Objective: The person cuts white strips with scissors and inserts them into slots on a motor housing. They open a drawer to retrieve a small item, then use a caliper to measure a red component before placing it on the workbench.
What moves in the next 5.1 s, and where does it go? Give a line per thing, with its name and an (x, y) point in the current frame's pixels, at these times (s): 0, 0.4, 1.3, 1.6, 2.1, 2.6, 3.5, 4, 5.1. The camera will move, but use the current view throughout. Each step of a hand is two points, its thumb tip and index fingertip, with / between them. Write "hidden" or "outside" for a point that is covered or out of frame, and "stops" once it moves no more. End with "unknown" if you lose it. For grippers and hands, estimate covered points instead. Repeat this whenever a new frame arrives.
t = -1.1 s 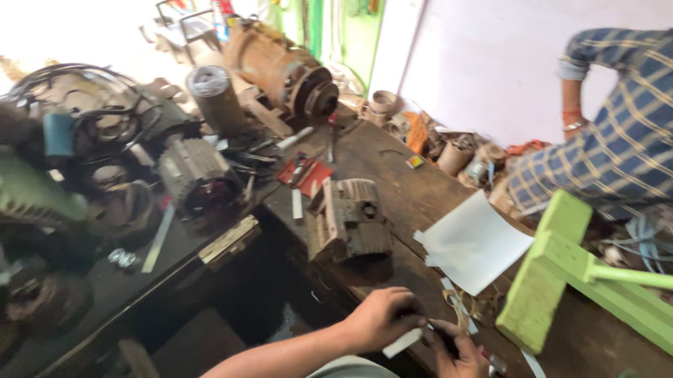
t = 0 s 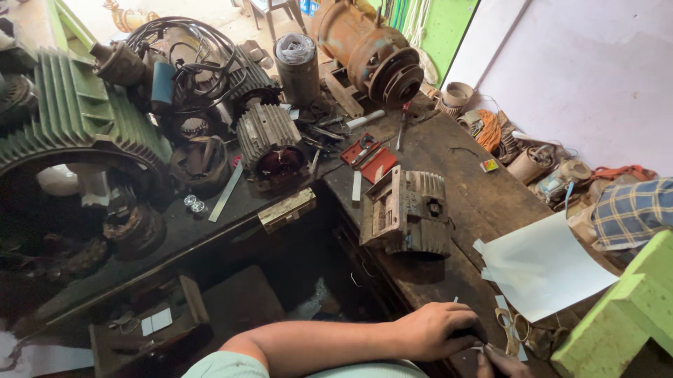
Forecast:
gold-handled scissors: (512, 333) (512, 333) (512, 333) (501, 339) (481, 336) (489, 333) (517, 363) (524, 369) (456, 325)
white insulation strip: (459, 357) (464, 359) (454, 306) (451, 294) (452, 298) (449, 305) (471, 340) (477, 338) (444, 291)
left hand: (470, 345)/(476, 328) (470, 352)/(474, 338) (466, 318)/(476, 310) (452, 334)/(462, 328) (439, 337)/(463, 325) (454, 334)/(465, 330) (476, 325)/(471, 310) (493, 319)/(490, 308) (434, 326)/(452, 318)
right hand: (478, 345)/(479, 334) (483, 353)/(491, 354) (480, 345)/(502, 341) (489, 345)/(505, 344) (476, 336)/(484, 333) (486, 332)/(493, 334) (487, 334)/(491, 333) (494, 338)/(496, 338) (469, 332)/(472, 322)

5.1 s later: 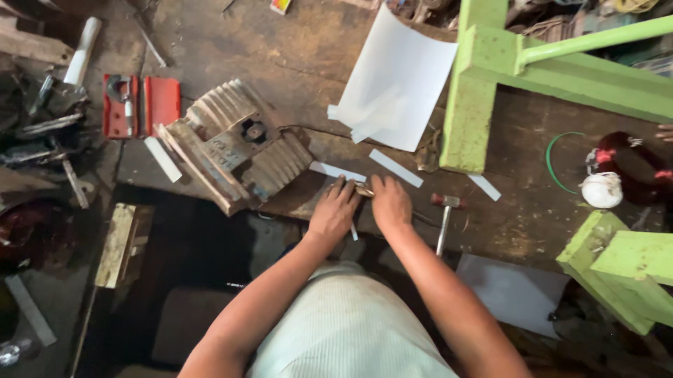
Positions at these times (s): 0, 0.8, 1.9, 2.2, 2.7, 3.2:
gold-handled scissors: (365, 190) (412, 176) stops
white insulation strip: (338, 171) (388, 199) hidden hidden hidden hidden
left hand: (350, 207)/(358, 188) (372, 192)/(369, 177) (241, 137)/(236, 126) (243, 139)/(239, 130) (173, 84)/(179, 89) (196, 86)/(195, 103)
right hand: (377, 186)/(375, 176) (382, 211)/(392, 187) (257, 184)/(265, 176) (260, 183)/(266, 169) (265, 188)/(274, 180) (274, 198)/(283, 188)

